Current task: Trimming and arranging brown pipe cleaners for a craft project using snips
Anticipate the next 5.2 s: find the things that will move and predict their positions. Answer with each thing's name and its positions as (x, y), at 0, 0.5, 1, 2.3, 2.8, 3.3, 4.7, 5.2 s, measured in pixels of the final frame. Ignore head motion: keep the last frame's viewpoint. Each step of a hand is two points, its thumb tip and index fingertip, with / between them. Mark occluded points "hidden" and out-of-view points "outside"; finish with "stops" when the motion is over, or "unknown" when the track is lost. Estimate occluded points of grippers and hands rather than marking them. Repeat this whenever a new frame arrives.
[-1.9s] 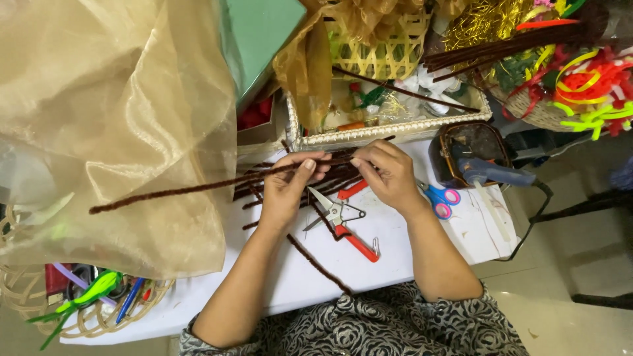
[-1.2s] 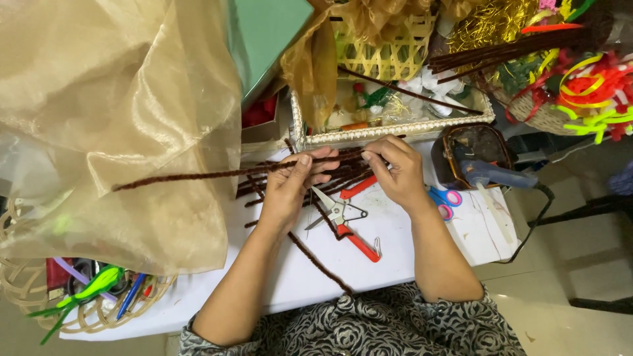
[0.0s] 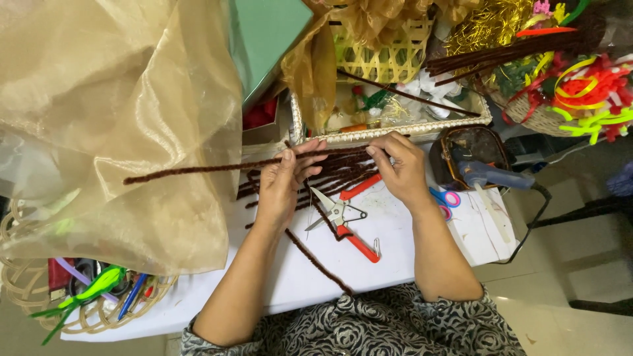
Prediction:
long brown pipe cleaner: (249, 165) (235, 212) (234, 214) (228, 188) (230, 180) (223, 184) (214, 184) (238, 181)
red-handled snips: (342, 216) (342, 216) (342, 216) (340, 214) (358, 210) (369, 194) (410, 167) (403, 172)
left hand: (288, 149)/(316, 142) (337, 177)/(343, 163) (328, 166)/(334, 157) (311, 156)/(322, 154) (298, 152)/(314, 140) (281, 150)/(305, 145) (270, 147)/(295, 139) (291, 155)/(319, 146)
right hand: (370, 144)/(366, 149) (354, 164)/(350, 167) (349, 163)/(353, 136) (353, 236)/(346, 194) (370, 232)/(364, 191) (371, 220)/(375, 187) (399, 184)/(413, 143) (393, 192)/(405, 154)

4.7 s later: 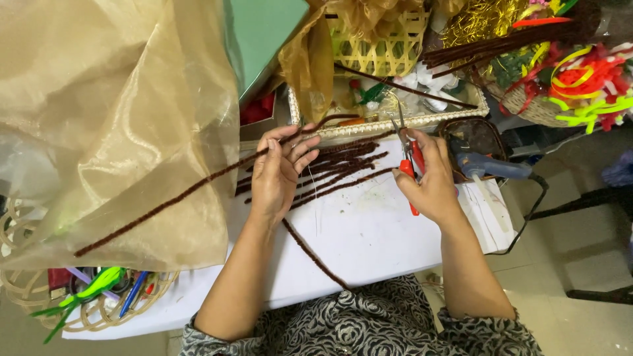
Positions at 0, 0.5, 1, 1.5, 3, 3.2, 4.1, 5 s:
long brown pipe cleaner: (213, 177) (236, 174) (234, 194) (235, 212) (221, 213) (236, 222) (242, 213) (244, 222)
red-handled snips: (408, 158) (401, 164) (402, 175) (401, 176) (384, 147) (382, 139) (373, 160) (359, 168)
left hand: (268, 140)/(293, 132) (289, 147)/(317, 138) (315, 155)/(341, 147) (323, 161)/(348, 157) (313, 158)/(340, 155) (321, 161)/(344, 152) (324, 167)/(348, 147) (310, 155)/(330, 138)
right hand: (398, 176)/(411, 134) (392, 183)/(403, 145) (392, 197)/(404, 142) (390, 201)/(400, 146) (367, 162)/(370, 137) (365, 152)/(370, 132) (357, 174)/(357, 147) (344, 188)/(344, 165)

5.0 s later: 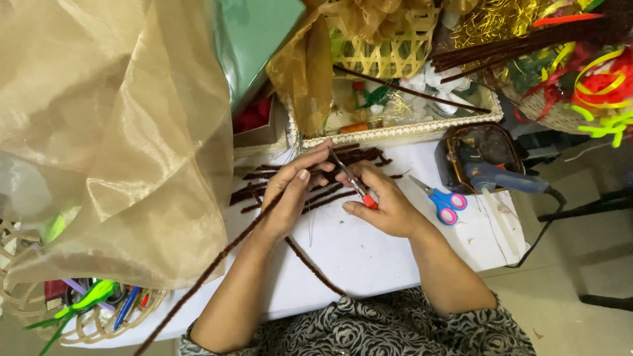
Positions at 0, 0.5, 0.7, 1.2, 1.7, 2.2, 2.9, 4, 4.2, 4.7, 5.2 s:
long brown pipe cleaner: (233, 244) (237, 245) (239, 242) (237, 243) (272, 254) (260, 257) (266, 261) (262, 264) (264, 264) (262, 265) (257, 264)
left hand: (304, 172)/(327, 153) (299, 168)/(320, 144) (292, 166)/(312, 141) (293, 168)/(315, 144) (319, 176)/(330, 159) (320, 174)/(336, 167) (327, 179)/(335, 175) (327, 181)/(331, 177) (320, 177)/(331, 177) (328, 181)/(330, 178) (320, 176)/(325, 174)

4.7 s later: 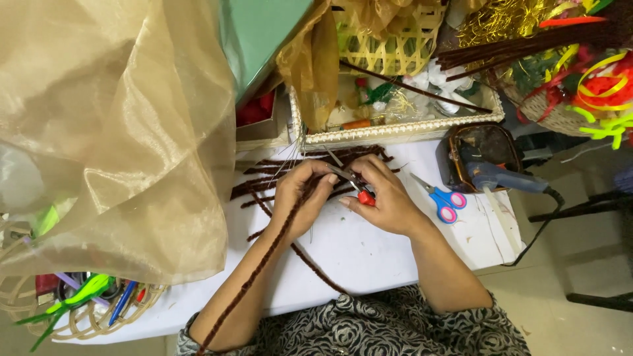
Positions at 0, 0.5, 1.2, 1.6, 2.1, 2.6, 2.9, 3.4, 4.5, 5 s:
long brown pipe cleaner: (264, 260) (258, 259) (258, 261) (259, 256) (259, 254) (263, 251) (263, 252) (262, 252) (271, 256) (235, 239)
red-handled snips: (358, 186) (357, 190) (360, 188) (360, 187) (361, 188) (363, 186) (361, 186) (366, 184) (385, 186) (394, 179)
left hand: (331, 177)/(334, 174) (323, 172)/(329, 170) (329, 176)/(336, 172) (323, 170)/(334, 165) (328, 176)/(334, 171) (327, 172)/(340, 168) (328, 174)/(340, 170) (326, 173)/(333, 167) (345, 187)/(349, 185) (337, 179)/(350, 176)
right hand: (343, 199)/(348, 174) (341, 204)/(346, 179) (340, 202)/(351, 182) (342, 201)/(349, 177) (342, 202)/(350, 182) (342, 199)/(353, 179) (341, 200)/(350, 179) (347, 200)/(349, 177) (358, 186)/(359, 177) (370, 178)/(369, 174)

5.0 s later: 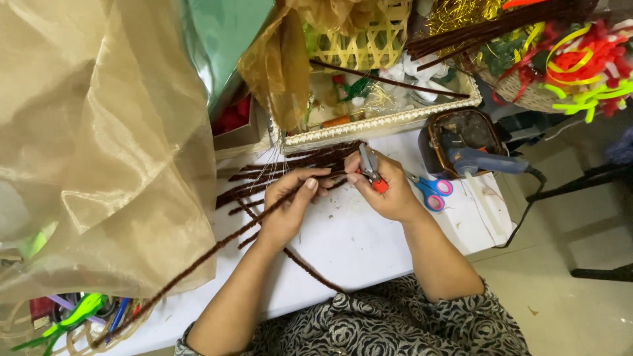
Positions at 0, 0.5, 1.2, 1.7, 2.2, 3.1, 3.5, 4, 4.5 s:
long brown pipe cleaner: (220, 246) (206, 234) (202, 221) (215, 221) (198, 228) (211, 230) (207, 230) (203, 229) (195, 227)
red-handled snips: (373, 173) (383, 169) (385, 166) (378, 158) (352, 185) (340, 191) (339, 191) (338, 190) (356, 174)
left hand: (316, 178)/(330, 173) (325, 183)/(332, 174) (321, 184)/(325, 181) (307, 176)/(311, 172) (287, 168)/(291, 161) (322, 179)/(325, 171) (319, 174)/(322, 168) (311, 169)/(317, 164) (307, 170)/(313, 167)
right hand: (350, 174)/(348, 170) (357, 168)/(358, 164) (358, 166)/(361, 161) (357, 167)/(357, 149) (342, 202)/(337, 188) (337, 200)/(321, 185) (333, 195)/(319, 190) (327, 188)/(320, 194) (354, 176)/(335, 172)

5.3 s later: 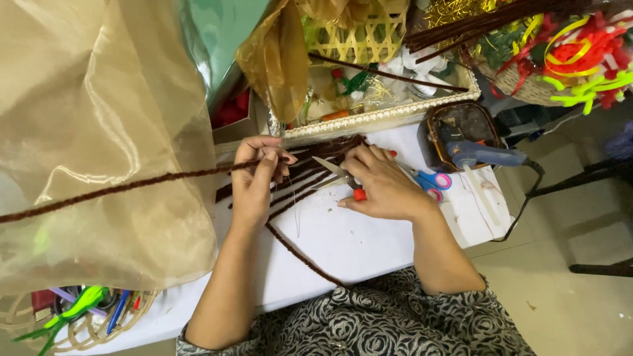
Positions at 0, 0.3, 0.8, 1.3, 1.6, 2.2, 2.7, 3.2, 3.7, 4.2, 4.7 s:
long brown pipe cleaner: (143, 182) (141, 186) (140, 186) (137, 186) (134, 181) (134, 178) (137, 167) (137, 203) (137, 264) (145, 290) (150, 263)
red-handled snips: (353, 180) (343, 189) (335, 187) (334, 186) (340, 192) (340, 192) (340, 192) (339, 188) (343, 182) (362, 184) (372, 213)
brown pipe cleaner: (284, 241) (284, 241) (284, 241) (284, 241) (284, 241) (284, 241) (284, 241) (284, 241) (284, 241) (303, 217) (311, 191)
short brown pipe cleaner piece: hidden hidden hidden hidden hidden (336, 141) (366, 119) (377, 137) stops
left hand: (272, 153)/(277, 143) (273, 153)/(280, 143) (279, 153)/(286, 144) (282, 154)/(288, 145) (292, 159)/(299, 149) (297, 162)/(303, 154) (301, 168)/(308, 158) (287, 180)/(297, 172) (289, 271)/(290, 273) (291, 238)/(303, 239) (303, 211)/(315, 215)
right hand: (344, 205)/(347, 174) (339, 215)/(338, 180) (327, 208)/(330, 170) (324, 194)/(328, 163) (336, 161)/(336, 152) (344, 144)/(345, 142) (377, 123)/(373, 119) (345, 195)/(352, 186) (344, 207)/(356, 200) (371, 209)/(378, 200) (386, 238)/(393, 230)

